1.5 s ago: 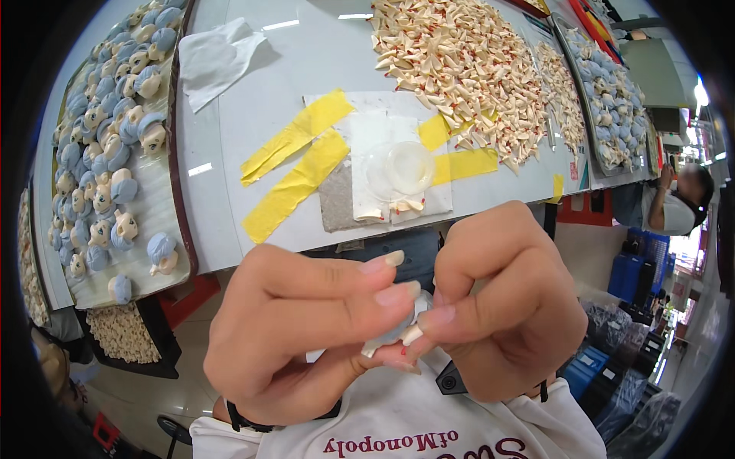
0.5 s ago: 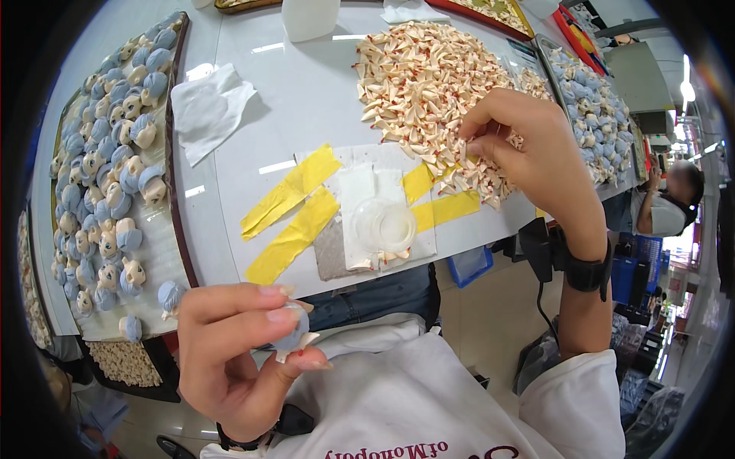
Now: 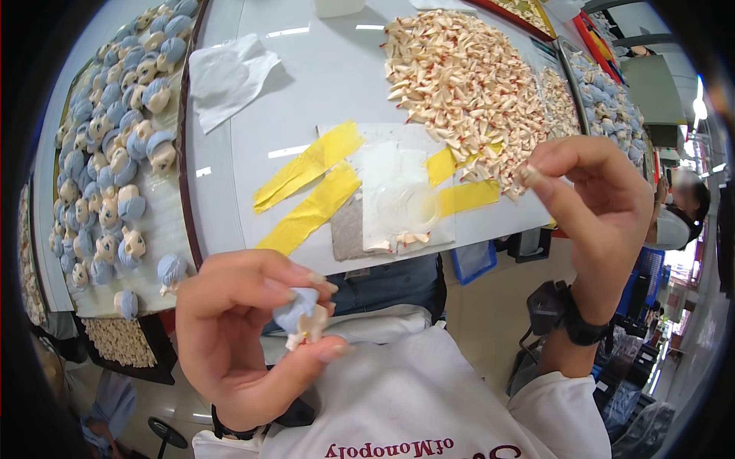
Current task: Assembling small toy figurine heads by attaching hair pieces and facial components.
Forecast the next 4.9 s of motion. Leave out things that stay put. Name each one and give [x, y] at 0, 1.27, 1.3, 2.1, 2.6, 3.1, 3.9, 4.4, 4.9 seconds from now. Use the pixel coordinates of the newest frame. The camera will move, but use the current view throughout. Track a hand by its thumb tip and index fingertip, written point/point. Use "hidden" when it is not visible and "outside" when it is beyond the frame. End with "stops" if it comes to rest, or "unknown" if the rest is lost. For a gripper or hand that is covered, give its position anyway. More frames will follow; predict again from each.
blue-haired figurine head: [300, 316] [335, 311] [337, 313] [353, 317] [634, 137] hidden hidden hidden hidden
blue-haired figurine head: hidden hidden hidden hidden hidden hidden hidden [68, 198] [51, 227]
small cream pointed ear piece: [304, 326] [300, 314] [302, 317] [322, 330] hidden hidden hidden hidden hidden
small cream pointed ear piece: [527, 172] [380, 316] [376, 315] [385, 312] hidden hidden hidden hidden hidden
left hand: [347, 350]/[275, 287] [385, 368]/[307, 257] [388, 365]/[313, 258] [381, 347]/[331, 286] [287, 327]/[242, 285] unknown
right hand: [538, 184]/[546, 167] [400, 321]/[408, 305] [397, 322]/[404, 309] [383, 375]/[426, 234] [631, 139]/[635, 122] [624, 142]/[624, 127] [556, 124]/[552, 101] [517, 115]/[522, 106] [550, 109]/[565, 107]

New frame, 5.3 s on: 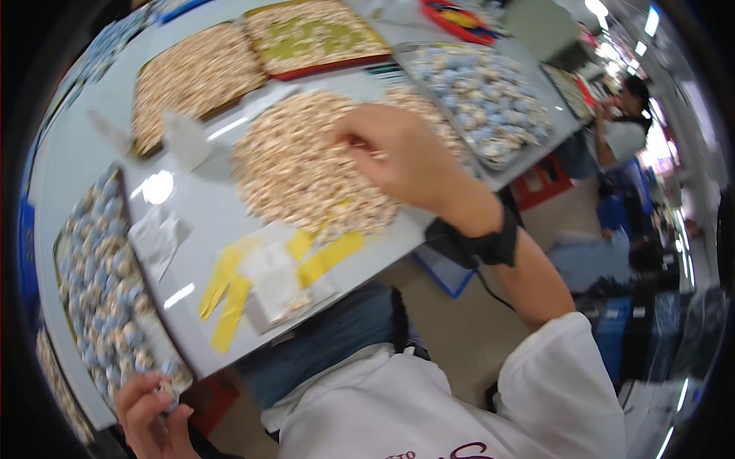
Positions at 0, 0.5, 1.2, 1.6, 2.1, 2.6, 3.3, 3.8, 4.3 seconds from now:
blue-haired figurine head: [164, 396] [200, 391] [252, 386] [255, 375] [239, 378] [253, 375] [253, 375] [238, 371] [257, 367]
small cream pointed ear piece: hidden hidden hidden [364, 233] [342, 293] [380, 281] [359, 263] [346, 252] [289, 272]
left hand: [176, 412]/[161, 390] [221, 418]/[202, 389] [269, 403]/[243, 367] [271, 395]/[246, 362] [270, 401]/[226, 363] [289, 402]/[240, 357] [277, 402]/[236, 351] [205, 369]/[235, 350] [261, 380]/[245, 344]
right hand: [360, 150]/[350, 139] [402, 190]/[396, 181] [397, 213]/[399, 205] [370, 234]/[364, 219] [346, 298]/[342, 277] [387, 281]/[376, 266] [387, 306]/[380, 280] [344, 255]/[355, 236] [310, 268]/[298, 266]

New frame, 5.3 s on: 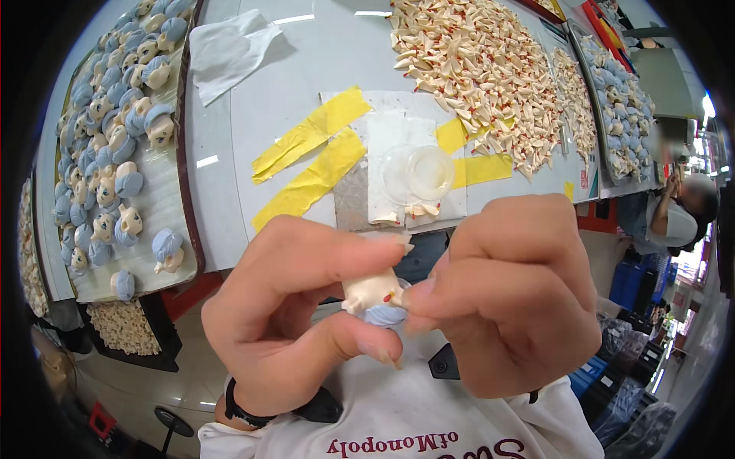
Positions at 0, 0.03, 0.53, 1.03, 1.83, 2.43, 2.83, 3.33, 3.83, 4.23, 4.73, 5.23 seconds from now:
blue-haired figurine head: [376, 298] [377, 298] [352, 284] [325, 265] [307, 281] [302, 332] [307, 311] [338, 311] [385, 337] [383, 311] [537, 197] hidden
small cream pointed ear piece: [396, 296] [398, 296] [363, 304] [354, 271] hidden hidden hidden hidden hidden hidden hidden hidden
small cream pointed ear piece: hidden hidden hidden hidden [603, 105] [525, 171] [437, 176] [453, 186] [404, 345] [402, 314] hidden hidden
left hand: [407, 366]/[364, 240] [404, 368]/[363, 245] [381, 326]/[328, 244] [364, 313]/[302, 240] [342, 325]/[278, 237] [363, 396]/[304, 302] [347, 370]/[313, 283] [373, 378]/[335, 279] [382, 357]/[367, 317] [394, 336]/[378, 295] [306, 325]/[209, 245] [131, 252]/[125, 211]
right hand: [418, 292]/[430, 289] [421, 290]/[431, 291] [484, 246]/[514, 220] [576, 120]/[576, 110] [611, 113]/[609, 105] [534, 178]/[552, 153] [469, 169]/[468, 151] [470, 201]/[495, 179] [418, 312]/[437, 331] [413, 307]/[453, 311] [545, 217]/[555, 133] [660, 132]/[665, 118]

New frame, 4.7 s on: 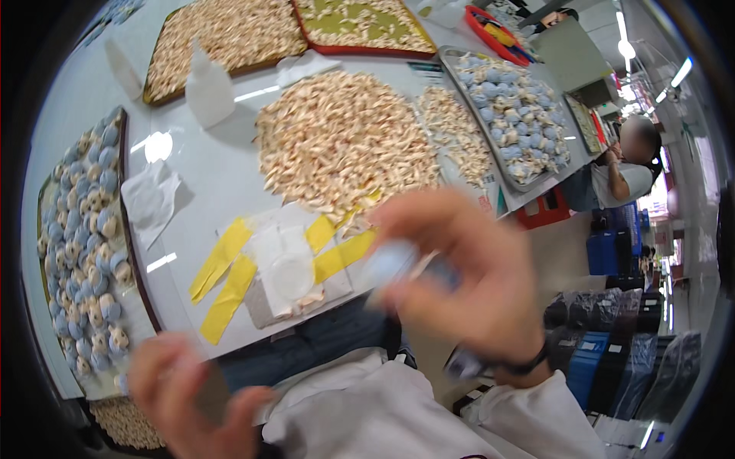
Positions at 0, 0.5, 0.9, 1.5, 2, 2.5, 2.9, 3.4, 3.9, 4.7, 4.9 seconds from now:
blue-haired figurine head: hidden hidden hidden [93, 334] [159, 379] [111, 345] [198, 393] [234, 360] [282, 379] [284, 366] [247, 364]
small cream pointed ear piece: hidden hidden hidden hidden hidden hidden [389, 218] [315, 280] [308, 400] [301, 366] [257, 373]
left hand: [245, 391]/[175, 349] [125, 353]/[114, 321] [111, 331]/[108, 315] [90, 354]/[79, 329] [173, 401]/[157, 369] [124, 354]/[104, 324] [212, 422]/[187, 381] [245, 382]/[236, 338] [312, 406]/[271, 359] [315, 379]/[271, 354] [283, 375]/[233, 351]
right hand: [407, 279]/[400, 204] [565, 121]/[568, 104] [485, 166]/[484, 152] [495, 142]/[497, 140] [499, 134]/[499, 128] [512, 134]/[514, 128] [395, 210]/[399, 189] [336, 260]/[321, 249] [319, 373]/[321, 380] [364, 309]/[367, 291] [418, 172]/[413, 151]

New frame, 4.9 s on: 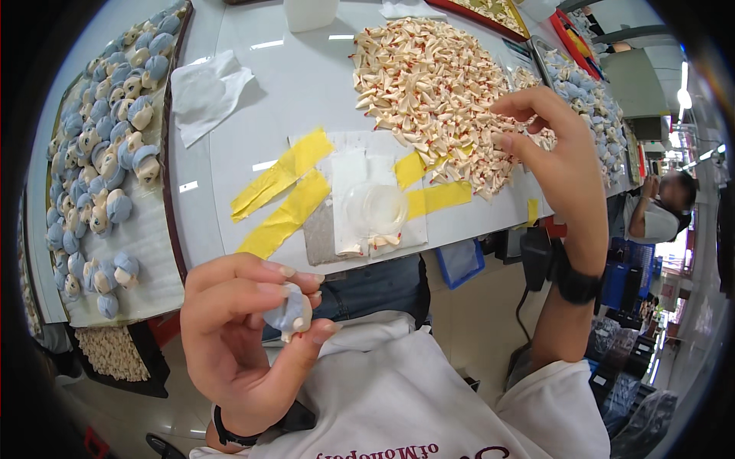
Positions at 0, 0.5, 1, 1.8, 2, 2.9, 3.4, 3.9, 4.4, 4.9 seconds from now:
blue-haired figurine head: [288, 311] [286, 308] [295, 307] [314, 332] [306, 324] [318, 311] [325, 307] [611, 132] hidden hidden
small cream pointed ear piece: [300, 325] [294, 323] [289, 328] [298, 340] [287, 327] [288, 321] [295, 320] hidden hidden hidden
small cream pointed ear piece: hidden hidden [533, 120] [408, 200] [401, 220] [343, 307] [357, 307] hidden hidden hidden
left hand: [326, 329]/[278, 292] [318, 322]/[272, 290] [318, 328]/[286, 280] [340, 355]/[317, 313] [332, 349]/[292, 297] [348, 398]/[294, 272] [368, 346]/[305, 273] [142, 271]/[100, 204] [120, 221]/[103, 174] [91, 224]/[94, 197]
right hand: [508, 138]/[507, 117] [511, 120]/[514, 113] [539, 129]/[545, 117] [443, 202]/[440, 195] [436, 220]/[435, 216] [362, 300]/[370, 301] [387, 384]/[421, 224] [611, 141]/[612, 120] [588, 133]/[584, 102] [540, 117]/[539, 104]

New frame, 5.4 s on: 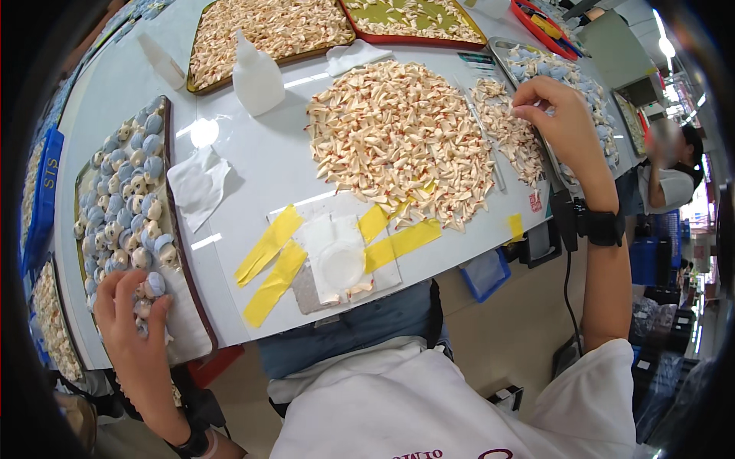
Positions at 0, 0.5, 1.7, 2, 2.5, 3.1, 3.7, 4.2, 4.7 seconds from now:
blue-haired figurine head: hidden [126, 293] [272, 344] [280, 338] [273, 339] [278, 342] [286, 340] [328, 372] [264, 342]
small cream pointed ear piece: [511, 109] [560, 129] [527, 178] [509, 201] [461, 232] [367, 263] [378, 270] [339, 376] [282, 344]
left hand: [157, 305]/[139, 278] [130, 303]/[116, 291] [286, 365]/[266, 318] [302, 367]/[277, 318] [294, 366]/[262, 320] [313, 377]/[272, 323] [316, 382]/[281, 313] [342, 394]/[310, 358] [305, 371]/[252, 326]
right hand: [521, 109]/[524, 102] [572, 128]/[565, 127] [543, 201]/[543, 193] [510, 214]/[519, 191] [464, 234]/[475, 210] [379, 261]/[377, 242] [384, 265]/[382, 252] [345, 356]/[342, 368] [457, 125]/[443, 101]

